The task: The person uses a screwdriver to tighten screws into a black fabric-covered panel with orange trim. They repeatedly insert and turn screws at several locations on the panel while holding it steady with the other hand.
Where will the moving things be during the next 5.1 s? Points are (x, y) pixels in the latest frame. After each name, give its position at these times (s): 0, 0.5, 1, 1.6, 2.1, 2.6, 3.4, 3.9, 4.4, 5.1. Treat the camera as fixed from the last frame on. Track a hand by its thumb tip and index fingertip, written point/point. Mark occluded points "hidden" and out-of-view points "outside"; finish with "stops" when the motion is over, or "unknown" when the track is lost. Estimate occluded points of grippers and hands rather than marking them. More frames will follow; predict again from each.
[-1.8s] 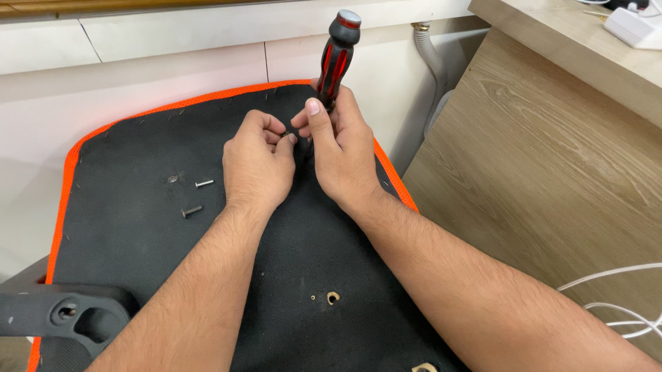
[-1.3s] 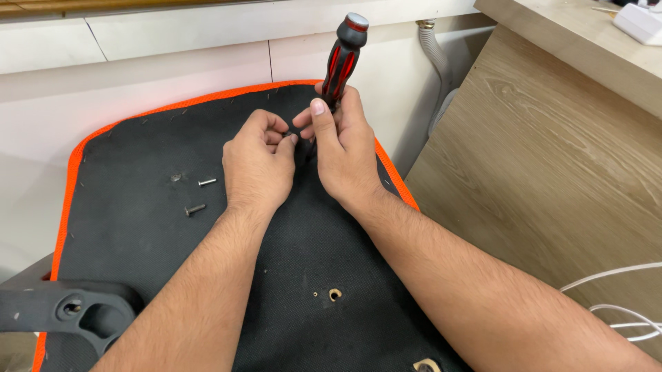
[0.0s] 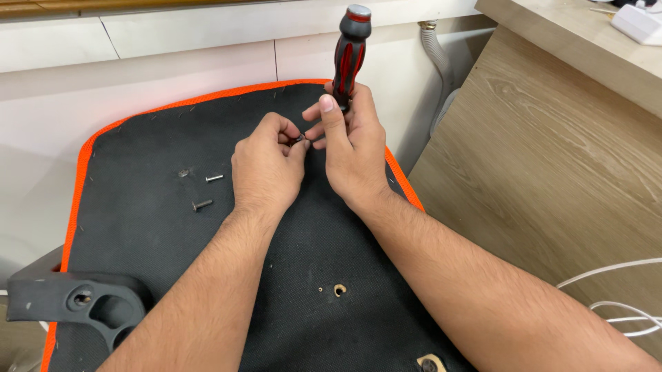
red and black screwdriver: (343, 87) (334, 91) (331, 95) (326, 96) (340, 96) (351, 84) (361, 93) (349, 98) (320, 47) (300, 53)
dark metal screw: (300, 137) (297, 138) (296, 140) (294, 150) (287, 153) (283, 147) (276, 139) (280, 138) (278, 133) (277, 126)
left hand: (303, 142)/(294, 139) (301, 140)/(292, 136) (296, 143)/(287, 136) (298, 154)/(290, 149) (294, 157)/(284, 148) (289, 150)/(279, 146) (277, 144)/(272, 139) (282, 143)/(276, 136) (279, 142)/(271, 132) (281, 125)/(278, 128)
right hand: (326, 97)/(325, 91) (322, 102)/(316, 100) (324, 108)/(314, 112) (323, 109)/(310, 110) (332, 104)/(322, 106) (351, 91)/(340, 119) (357, 87)/(349, 125) (335, 98)/(337, 124) (295, 40)/(297, 50) (286, 69)/(277, 52)

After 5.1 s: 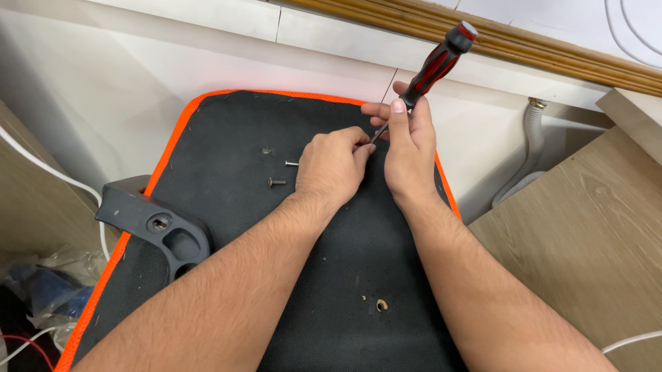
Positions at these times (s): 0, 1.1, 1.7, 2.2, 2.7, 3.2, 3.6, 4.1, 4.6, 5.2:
red and black screwdriver: (415, 92) (401, 81) (408, 91) (401, 90) (398, 91) (402, 88) (386, 82) (396, 85) (408, 88) (382, 87)
right hand: (399, 101)/(394, 85) (389, 93)/(395, 80) (393, 89)/(395, 88) (383, 92)/(391, 87) (382, 95)/(392, 88) (389, 93)/(383, 91) (382, 95)/(377, 85) (382, 91)/(380, 84) (403, 96)/(389, 76) (367, 95)/(377, 88)

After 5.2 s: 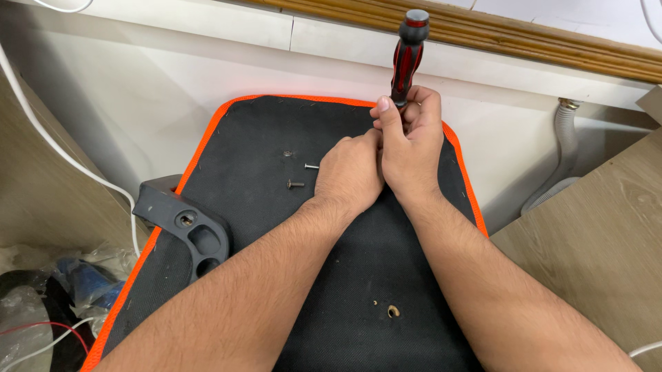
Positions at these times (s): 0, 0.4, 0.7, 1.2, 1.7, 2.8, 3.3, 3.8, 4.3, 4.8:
red and black screwdriver: (400, 91) (410, 86) (419, 93) (425, 89) (414, 87) (416, 85) (409, 86) (407, 94) (410, 93) (413, 88)
right hand: (385, 100)/(396, 93) (404, 97)/(395, 87) (403, 99)/(404, 93) (416, 98)/(408, 84) (412, 100)/(403, 87) (405, 95)/(402, 87) (408, 95)/(398, 90) (393, 97)/(398, 92) (397, 97)/(399, 93) (408, 96)/(394, 94)

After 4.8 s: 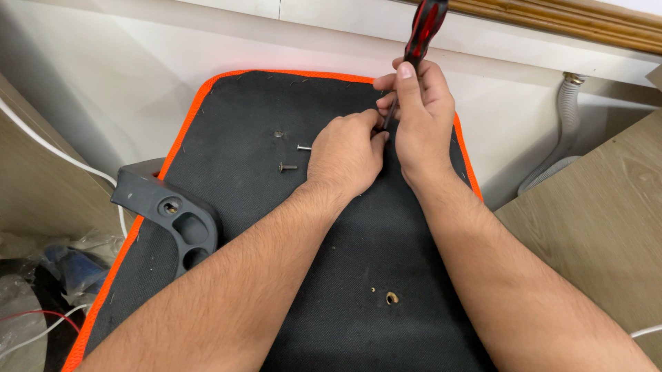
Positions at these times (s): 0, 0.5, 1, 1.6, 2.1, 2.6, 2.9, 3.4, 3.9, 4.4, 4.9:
red and black screwdriver: (414, 56) (410, 59) (408, 53) (408, 56) (411, 60) (416, 57) (427, 60) (417, 69) stops
right hand: (408, 64)/(392, 63) (401, 70)/(400, 62) (402, 64)/(393, 60) (406, 67)/(399, 60) (397, 68)/(404, 66) (409, 66)/(402, 62) (418, 68)/(405, 61) (397, 71)/(411, 68) (402, 69)/(413, 62) (412, 71)/(404, 63) (404, 67)/(410, 63)

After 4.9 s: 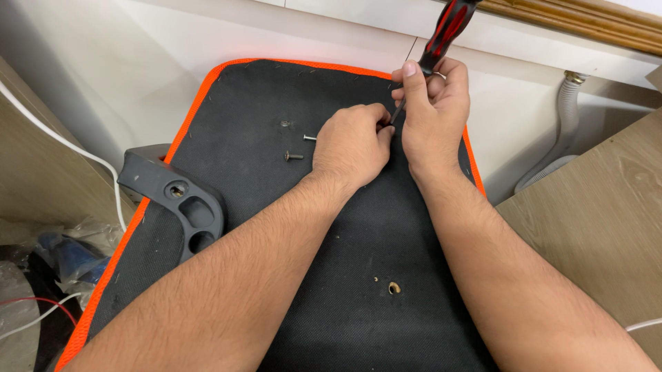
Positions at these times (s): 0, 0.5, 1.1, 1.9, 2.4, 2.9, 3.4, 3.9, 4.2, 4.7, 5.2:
red and black screwdriver: (428, 61) (425, 58) (424, 61) (414, 56) (436, 55) (438, 56) (416, 55) (422, 59) (432, 56) stops
left hand: (390, 130)/(384, 129) (391, 131)/(385, 127) (392, 129)/(384, 128) (399, 112)/(386, 116) (395, 117)/(391, 117) (393, 126)/(390, 117) (393, 128)/(386, 121) (398, 120)/(390, 126) (393, 128)/(391, 120) (393, 131)/(389, 111) (394, 134)/(386, 118)
right hand: (414, 61)/(419, 58) (411, 66)/(411, 59) (408, 66)/(415, 59) (410, 65)/(406, 60) (427, 63)/(410, 59) (427, 64)/(416, 56) (408, 64)/(416, 58) (406, 65)/(417, 61) (419, 63)/(412, 57) (425, 59)/(416, 56) (427, 63)/(416, 61)

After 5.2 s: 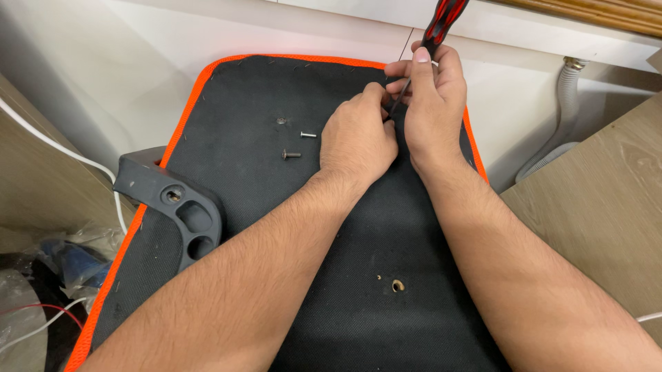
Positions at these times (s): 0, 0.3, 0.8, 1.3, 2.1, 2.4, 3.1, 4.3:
red and black screwdriver: (429, 44) (430, 49) (419, 50) (424, 47) (418, 47) (413, 46) (410, 46) (414, 54)
left hand: (391, 126)/(382, 110) (391, 126)/(383, 113) (389, 121)/(385, 111) (392, 116)/(386, 107) (393, 114)/(384, 106) (391, 112)/(383, 111) (390, 116)/(383, 114) (394, 112)/(384, 113)
right hand: (423, 51)/(411, 49) (422, 56)/(411, 50) (407, 59)/(410, 52) (411, 59)/(415, 49) (407, 55)/(408, 53) (404, 56)/(403, 51) (404, 54)/(403, 49) (398, 57)/(409, 52)

